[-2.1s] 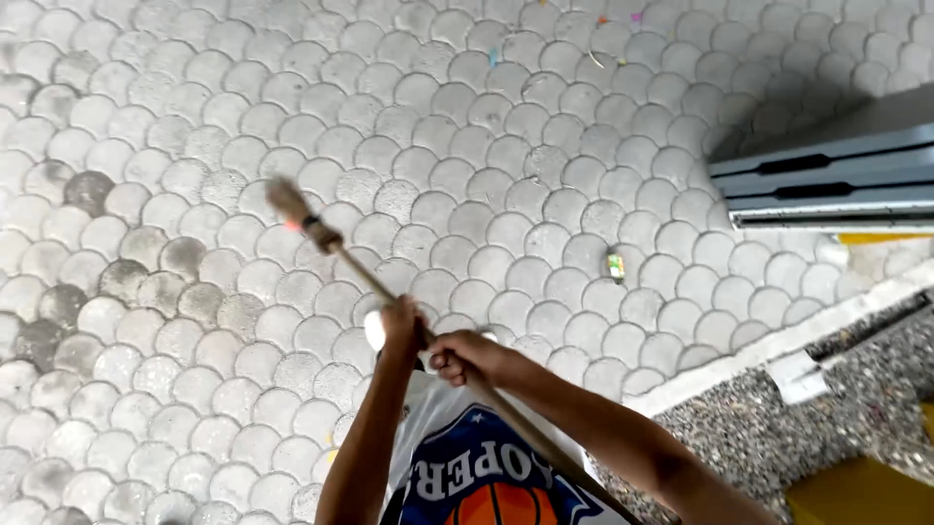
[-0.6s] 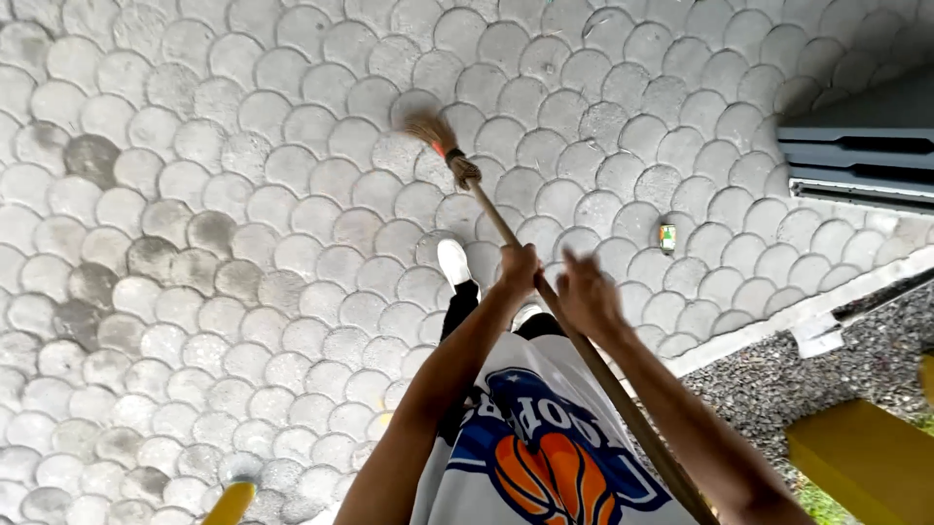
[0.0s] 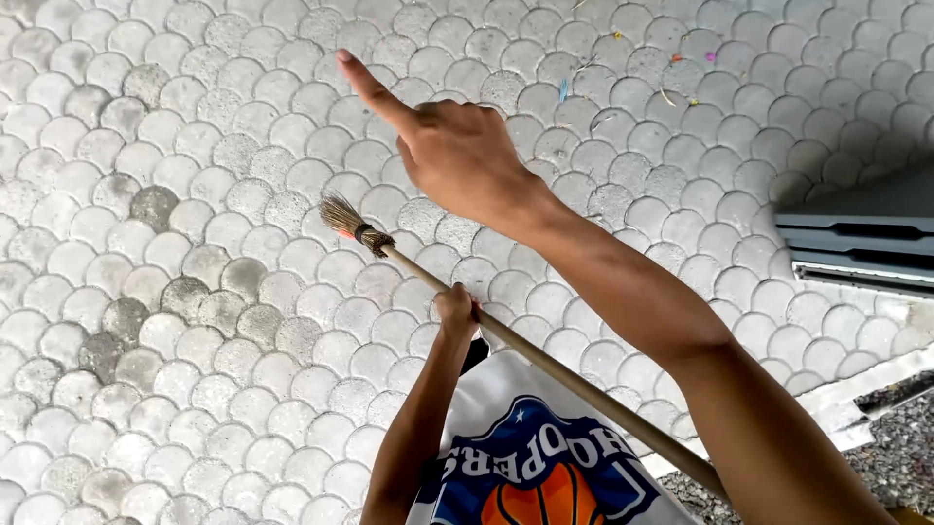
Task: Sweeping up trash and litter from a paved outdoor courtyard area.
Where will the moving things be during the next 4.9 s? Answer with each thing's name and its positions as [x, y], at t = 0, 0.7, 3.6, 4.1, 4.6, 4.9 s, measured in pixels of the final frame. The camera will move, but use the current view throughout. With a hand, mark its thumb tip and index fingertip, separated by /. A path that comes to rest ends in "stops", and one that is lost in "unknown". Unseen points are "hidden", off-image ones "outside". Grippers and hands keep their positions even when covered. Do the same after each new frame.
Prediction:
wooden-handled stick broom: [436, 284] [481, 272] [483, 133] [602, 101] [377, 89] [518, 77]
left hand: [463, 292]/[466, 293] [501, 285]/[504, 287] [503, 172]/[498, 182] [626, 145]/[611, 152] [407, 127]/[393, 132] [542, 120]/[529, 119]
right hand: [421, 119]/[371, 47] [516, 87]/[507, 7] [548, 135]/[540, 146] [620, 108]/[618, 112] [419, 82]/[416, 84] [536, 81]/[538, 83]

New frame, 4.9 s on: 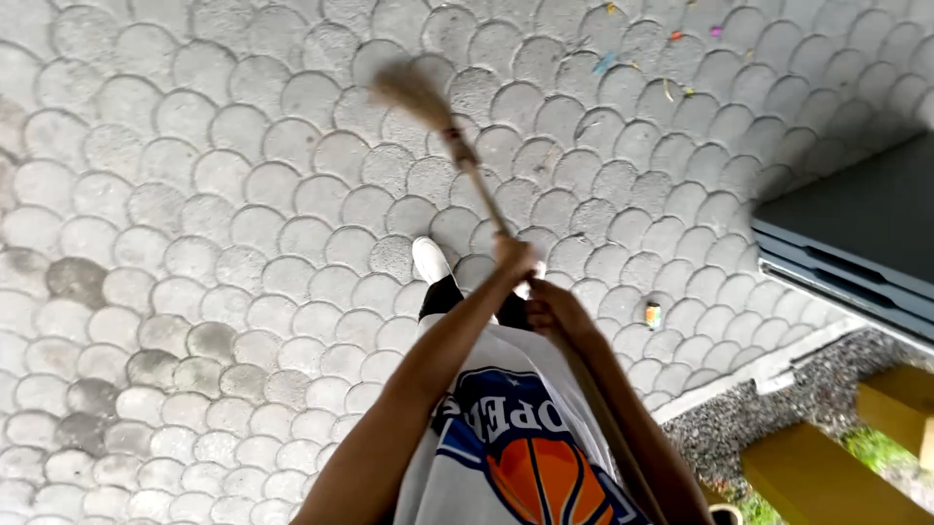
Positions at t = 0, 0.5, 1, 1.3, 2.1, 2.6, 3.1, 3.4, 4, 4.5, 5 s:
wooden-handled stick broom: [501, 226] [409, 191] [535, 125] [583, 105] [496, 118] [241, 104] [432, 94] [312, 41] [455, 1] outside outside
left hand: [527, 247]/[511, 241] [448, 222]/[429, 214] [556, 165]/[540, 156] [600, 141]/[584, 133] [529, 155]/[506, 147] [311, 140]/[283, 126] [468, 136]/[454, 130] [367, 98]/[370, 102] [484, 49]/[463, 48] outside/[326, 2] outside
right hand: [528, 293]/[530, 289] [468, 258]/[462, 253] [581, 185]/[579, 191] [624, 170]/[618, 179] [519, 173]/[520, 174] [287, 142]/[297, 143] [433, 146]/[442, 152] [342, 108]/[350, 114] [489, 33]/[490, 42] outside outside

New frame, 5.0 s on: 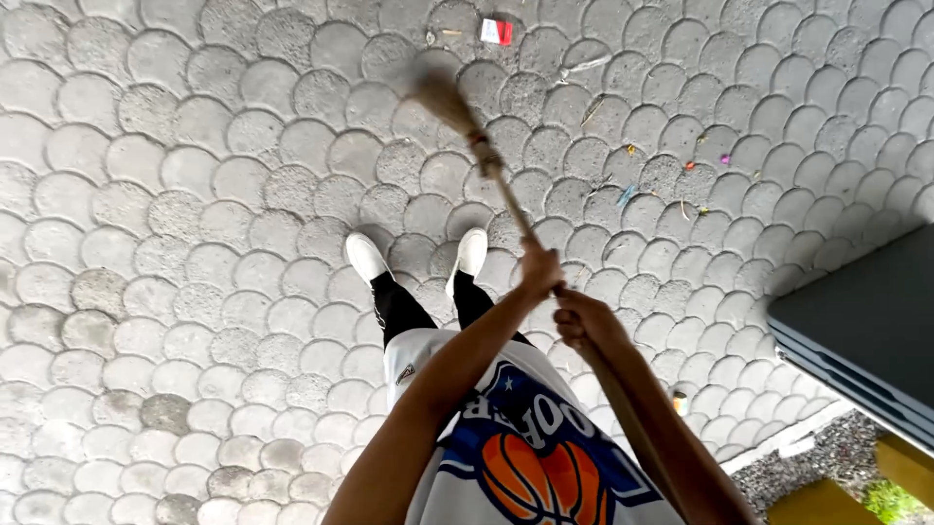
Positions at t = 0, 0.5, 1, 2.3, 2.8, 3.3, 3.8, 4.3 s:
wooden-handled stick broom: [527, 233] [292, 245] [397, 218] [354, 71] [262, 116] [188, 95] [174, 88] outside
left hand: [556, 254]/[527, 240] [347, 269]/[330, 262] [429, 231]/[410, 220] [396, 107]/[391, 113] [329, 169]/[315, 154] [267, 148]/[249, 125] [252, 135]/[215, 114] [214, 34]/[211, 32]
right hand: [556, 300]/[555, 297] [337, 311]/[340, 310] [406, 282]/[411, 280] [367, 127]/[370, 132] [252, 136]/[249, 141] [162, 152]/[177, 149] [152, 128]/[158, 127] [125, 41]/[138, 43]

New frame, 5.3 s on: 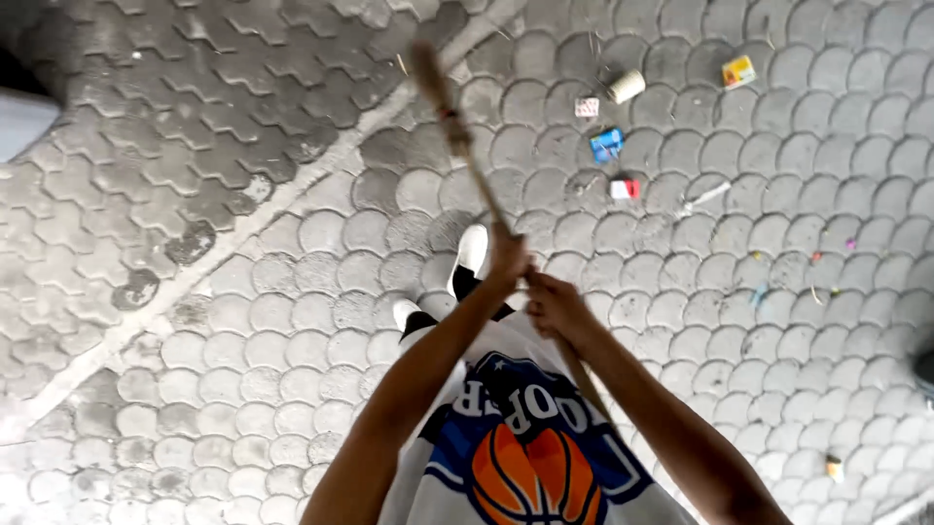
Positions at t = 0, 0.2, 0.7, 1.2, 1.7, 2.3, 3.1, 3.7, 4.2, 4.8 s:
wooden-handled stick broom: [498, 217] [372, 221] [477, 216] [190, 174] [326, 147] [210, 121] [107, 81] [122, 47] outside outside
left hand: [519, 237]/[503, 227] [403, 236]/[389, 231] [511, 247]/[493, 229] [251, 189]/[236, 188] [376, 176]/[364, 171] [284, 158]/[261, 149] [192, 110]/[168, 123] [195, 113]/[195, 91] [78, 83]/[62, 76] [69, 19]/[80, 25]
right hand: [527, 292]/[525, 285] [418, 277]/[415, 271] [460, 275]/[462, 273] [210, 213]/[217, 213] [316, 214]/[328, 206] [202, 133]/[203, 133] [99, 78]/[105, 84] [78, 104]/[88, 111] outside outside

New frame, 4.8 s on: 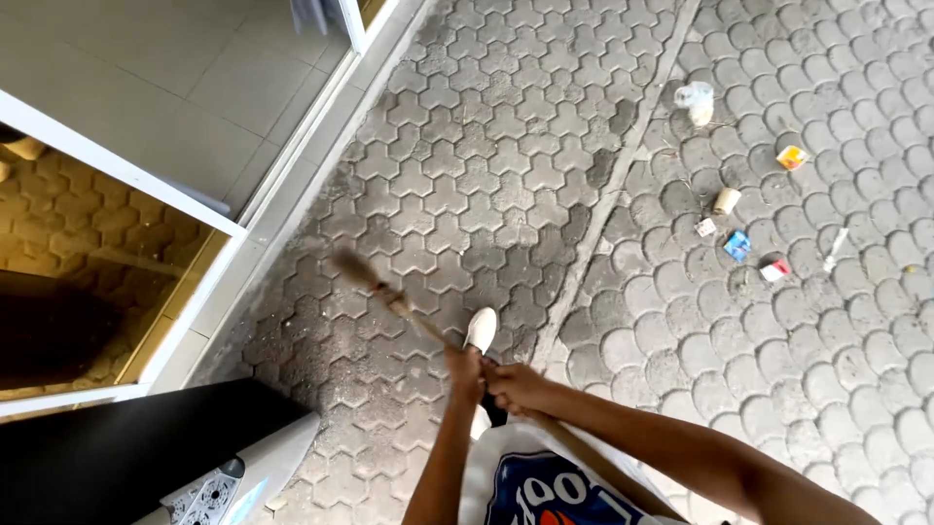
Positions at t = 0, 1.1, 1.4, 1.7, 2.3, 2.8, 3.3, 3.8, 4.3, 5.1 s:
wooden-handled stick broom: [445, 343] [405, 239] [383, 255] [431, 218] [394, 185] [465, 148] [373, 158] [482, 106] [454, 20] outside
left hand: [476, 351]/[474, 352] [433, 260]/[417, 259] [417, 283]/[401, 282] [455, 261]/[450, 253] [414, 211]/[406, 208] [480, 176]/[471, 176] [398, 183]/[383, 185] [507, 134]/[503, 131] [479, 45]/[473, 66] outside
right hand: [487, 390]/[489, 392] [431, 269]/[429, 272] [403, 278]/[399, 281] [421, 246]/[417, 247] [411, 206]/[407, 209] [478, 176]/[466, 179] [394, 172]/[387, 179] [512, 126]/[505, 131] [501, 30]/[504, 38] outside

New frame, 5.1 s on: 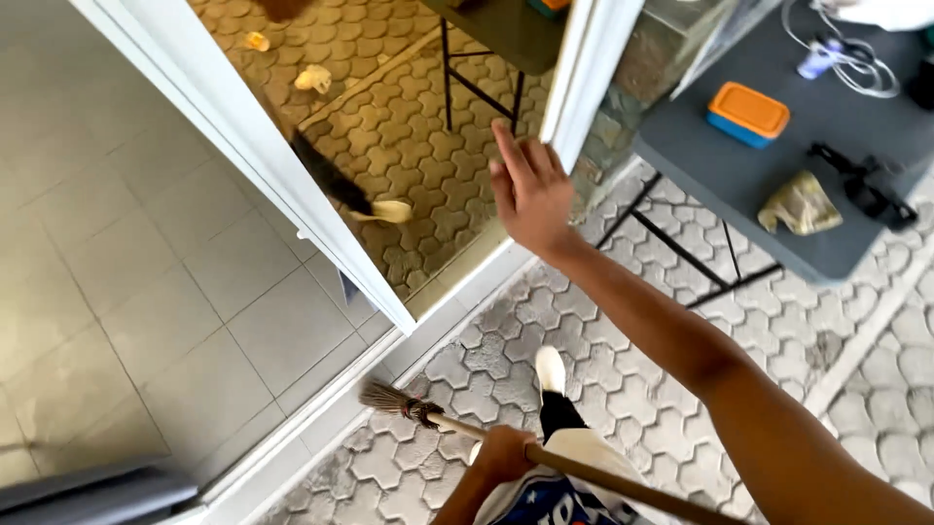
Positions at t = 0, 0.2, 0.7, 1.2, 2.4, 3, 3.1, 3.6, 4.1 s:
wooden-handled stick broom: [476, 433] [486, 399] [500, 357] [487, 359] [521, 350] [450, 447] [440, 483] outside outside
left hand: [532, 455]/[522, 454] [541, 396]/[534, 399] [547, 348]/[546, 357] [536, 358]/[536, 361] [576, 351]/[570, 354] [492, 415]/[486, 417] [486, 451]/[479, 456] outside outside
right hand: [495, 161]/[494, 124] [472, 82]/[472, 32] [448, 11]/outside [423, 2]/outside [519, 110]/[501, 70] [504, 424]/[480, 411] [498, 462]/[484, 454] outside outside

